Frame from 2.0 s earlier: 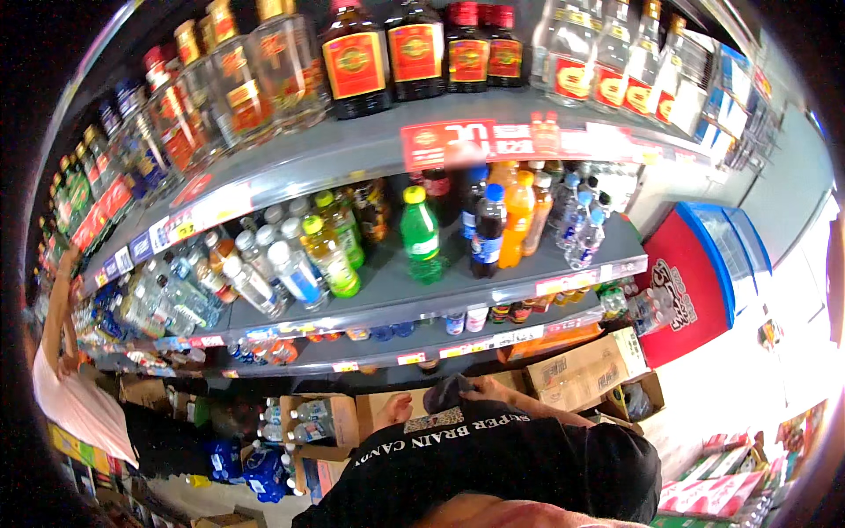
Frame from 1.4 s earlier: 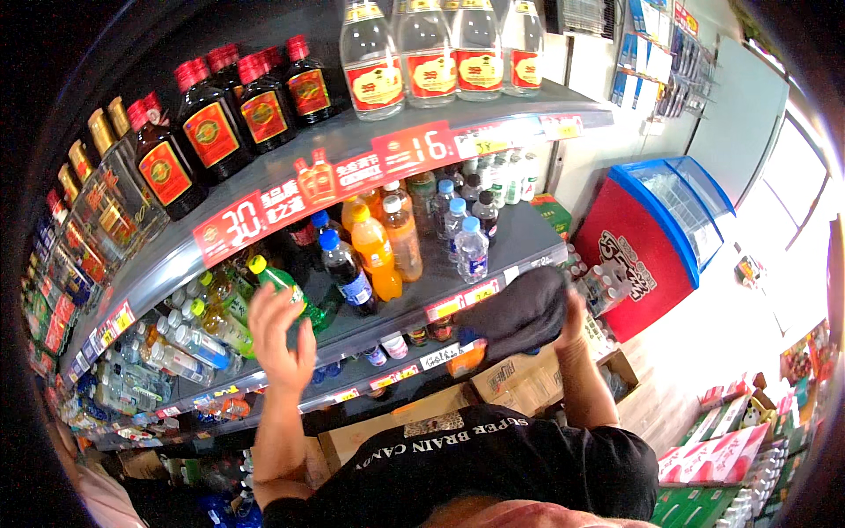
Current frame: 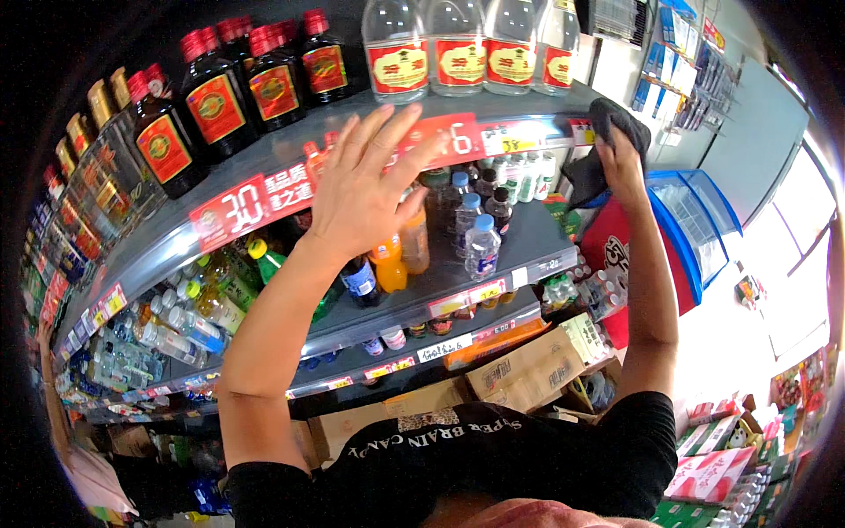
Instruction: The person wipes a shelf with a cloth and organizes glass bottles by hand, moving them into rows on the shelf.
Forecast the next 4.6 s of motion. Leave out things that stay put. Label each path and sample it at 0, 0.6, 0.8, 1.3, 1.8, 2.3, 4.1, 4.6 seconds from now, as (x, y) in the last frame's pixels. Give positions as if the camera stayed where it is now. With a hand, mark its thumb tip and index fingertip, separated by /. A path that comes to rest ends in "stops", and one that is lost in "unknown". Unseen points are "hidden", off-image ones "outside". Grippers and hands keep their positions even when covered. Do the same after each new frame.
dark gray and blue cloth: (610, 143) (248, 236) (187, 272) (254, 227) (295, 213) (479, 147) (632, 447) (593, 359)
left hand: (414, 186)/(435, 136) (145, 305)/(97, 298) (130, 337)/(92, 329) (172, 342)/(154, 310) (272, 159)/(273, 134) (269, 161)/(271, 160) unknown
right hand: (599, 138)/(600, 122) (360, 210)/(359, 178) (312, 217)/(309, 184) (390, 178)/(398, 149) (407, 169)/(416, 144) (468, 172)/(472, 159) (666, 439)/(672, 428) (639, 349)/(638, 334)

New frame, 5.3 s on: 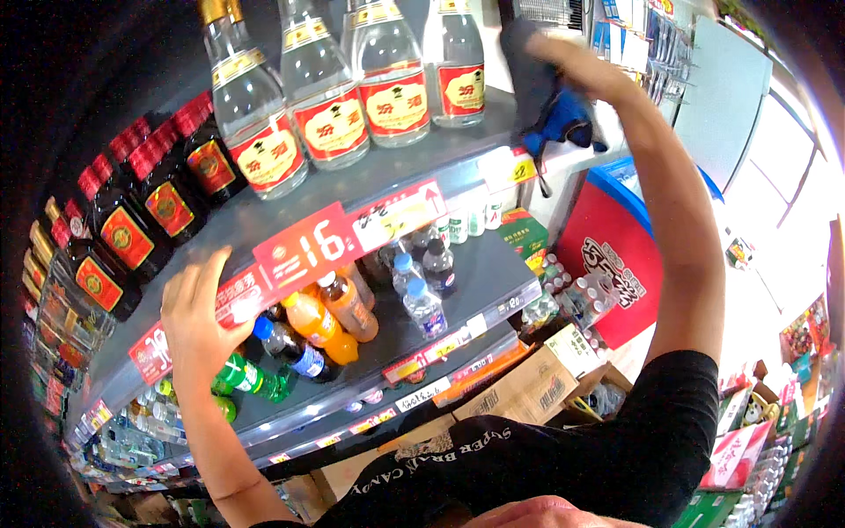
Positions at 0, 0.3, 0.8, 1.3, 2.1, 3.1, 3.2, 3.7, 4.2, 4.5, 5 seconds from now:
dark gray and blue cloth: (548, 95) (547, 102) (503, 81) (518, 93) (515, 115) stops
clear glass liquor bottle with red and yellow label: (257, 121) (257, 121) (257, 121) (257, 121) (257, 121) (264, 112) (266, 114) (227, 141) (187, 148) (166, 147) (166, 147)
clear glass liquor bottle with red and yellow label: (323, 95) (323, 95) (323, 95) (323, 95) (323, 95) (323, 95) (323, 95) (282, 107) (265, 128) (232, 120) (230, 125)
clear glass liquor bottle with red and yellow label: (389, 77) (389, 77) (389, 77) (389, 77) (389, 77) (389, 77) (389, 77) (348, 80) (327, 87) (308, 88) (301, 98)
clear glass liquor bottle with red and yellow label: (457, 66) (457, 66) (457, 66) (457, 66) (457, 66) (458, 52) (460, 54) (417, 59) (376, 40) (376, 40) (374, 59)
left hand: (240, 313)/(223, 249) (232, 324)/(215, 258) (241, 334)/(220, 264) (238, 324)/(218, 260) (256, 301)/(233, 243) (288, 121)/(259, 112) (292, 121)/(261, 113) (243, 144)/(226, 139) (227, 126)/(149, 111) (279, 144)/(261, 76) (291, 175)/(277, 114)
right hand: (531, 48)/(521, 50) (496, 107)/(479, 92) (477, 90)/(463, 84) (494, 88)/(480, 87) (523, 43)/(520, 38) (454, 56)/(461, 43) (454, 57)/(463, 43) (407, 67)/(418, 56) (318, 94)/(338, 73) (291, 108)/(331, 77) (351, 36)/(386, 22)

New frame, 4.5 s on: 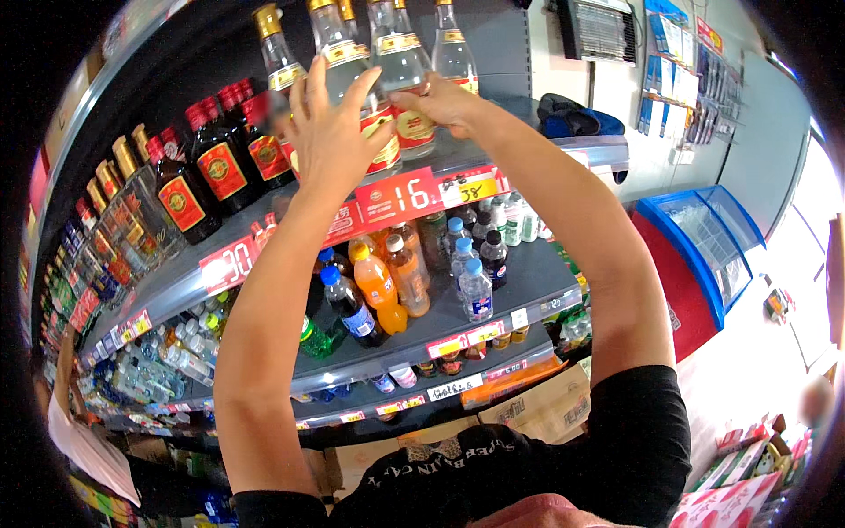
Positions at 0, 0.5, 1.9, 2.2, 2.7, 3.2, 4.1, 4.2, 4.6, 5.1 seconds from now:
dark gray and blue cloth: (576, 119) (576, 119) (576, 119) (561, 118) (509, 95) (507, 103) (500, 125) (498, 125) (559, 121) (587, 74)
clear glass liquor bottle with red and yellow label: (454, 59) (454, 73) (450, 84) stops
left hand: (379, 123)/(375, 70) (384, 148)/(383, 100) (379, 152)/(379, 103) (340, 190)/(337, 126) (350, 206)/(341, 138) (345, 207)/(336, 142) (353, 192)/(348, 129) (353, 192)/(345, 129) (347, 191)/(344, 131) (330, 195)/(327, 133)
right hand: (386, 101)/(416, 84) (435, 53)/(461, 45) (447, 78)/(462, 63) (555, 129)/(550, 105) (491, 116)/(497, 101) (460, 127)/(459, 122) (510, 137)/(503, 138) (510, 143)/(500, 137) (572, 134)/(564, 124) (578, 62)/(572, 46)

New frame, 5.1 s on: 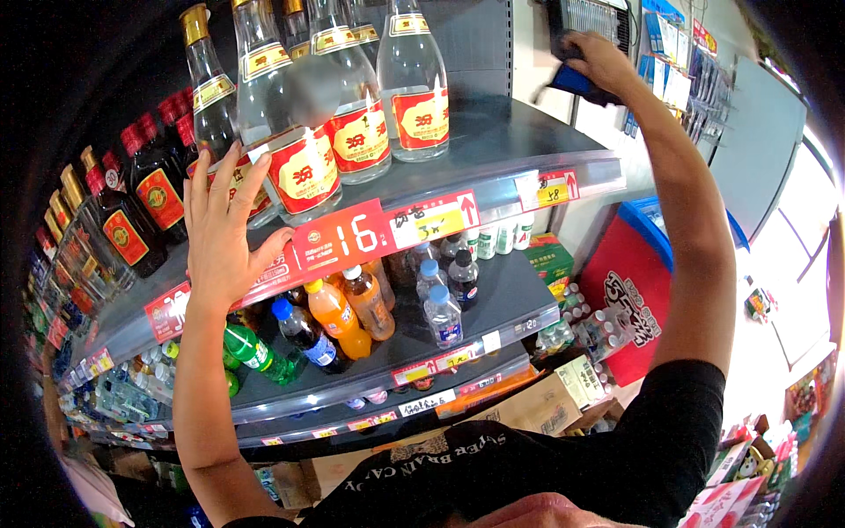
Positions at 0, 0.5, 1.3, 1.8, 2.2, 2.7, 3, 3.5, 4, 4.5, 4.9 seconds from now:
dark gray and blue cloth: (581, 74) (518, 132) (512, 129) (512, 129) (512, 129) (527, 124) (449, 102) (458, 125) (466, 148) (565, 128) (565, 128)
clear glass liquor bottle with red and yellow label: (415, 87) (415, 87) (439, 75) (491, 60) (486, 58) (464, 52) stops
left hand: (271, 227)/(259, 156) (283, 228)/(268, 156) (289, 222)/(276, 150) (291, 230)/(276, 157) (286, 234)/(267, 160) (289, 226)/(276, 152) (293, 228)/(278, 153) (294, 225)/(277, 152) (293, 219)/(279, 147) unknown
right hand: (571, 60)/(565, 41) (512, 148)/(483, 136) (426, 83)/(458, 65) (476, 69)/(515, 62) (474, 69)/(512, 60) (516, 126)/(500, 101) (409, 94)/(405, 79) (429, 131)/(417, 115) (476, 142)/(447, 133) (416, 66)/(432, 37) (362, 71)/(376, 46)

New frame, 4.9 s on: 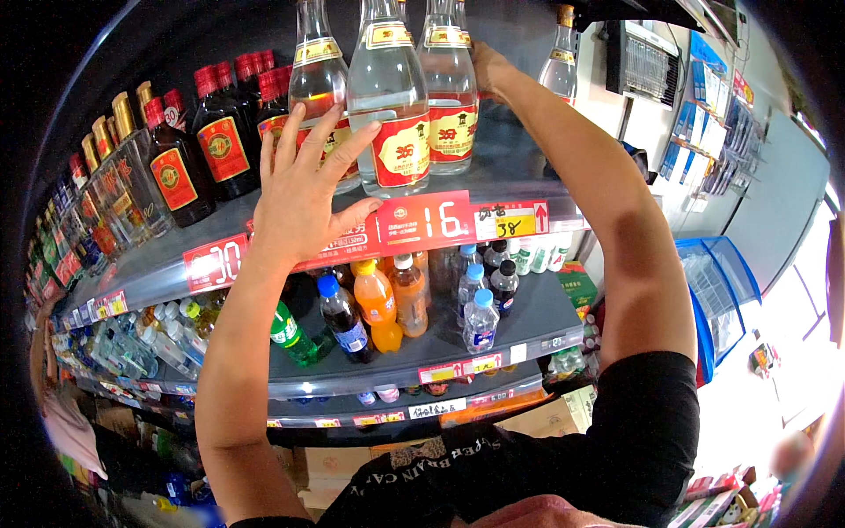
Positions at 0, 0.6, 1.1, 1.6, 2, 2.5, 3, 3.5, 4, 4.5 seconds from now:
clear glass liquor bottle with red and yellow label: hidden hidden (488, 80) (498, 83) (496, 85) (496, 85) (496, 85) (496, 81) (507, 84) (516, 85)
right hand: (437, 74)/(450, 54) (417, 52)/(434, 42) (455, 51)/(472, 44) (482, 51)/(483, 48) (528, 37)/(543, 37) (542, 69)/(566, 55) (536, 69)/(554, 62) (471, 51)/(510, 2) (489, 58)/(510, 10) (493, 47)/(516, 7)

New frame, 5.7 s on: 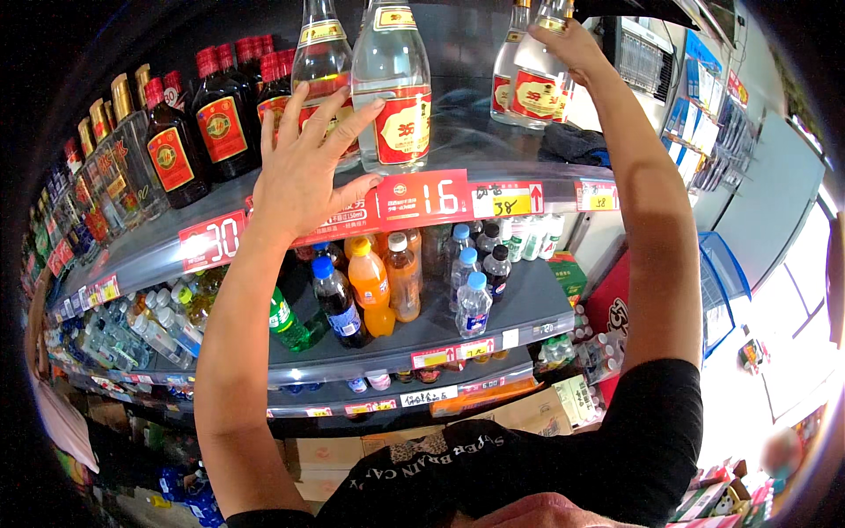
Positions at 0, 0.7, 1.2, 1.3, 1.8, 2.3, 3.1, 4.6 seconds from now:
dark gray and blue cloth: (576, 144) (576, 144) (576, 144) (576, 144) (580, 145) (473, 108) (477, 126) (677, 147)
clear glass liquor bottle with red and yellow label: (544, 66) (568, 85) (574, 89) (563, 88) (574, 81) stops
right hand: (528, 30)/(544, 29) (548, 54)/(572, 51) (566, 58)/(586, 57) (562, 64)/(585, 46) (570, 140)/(562, 122) (445, 87)/(456, 81) (423, 118)/(412, 112) (680, 142)/(671, 138)

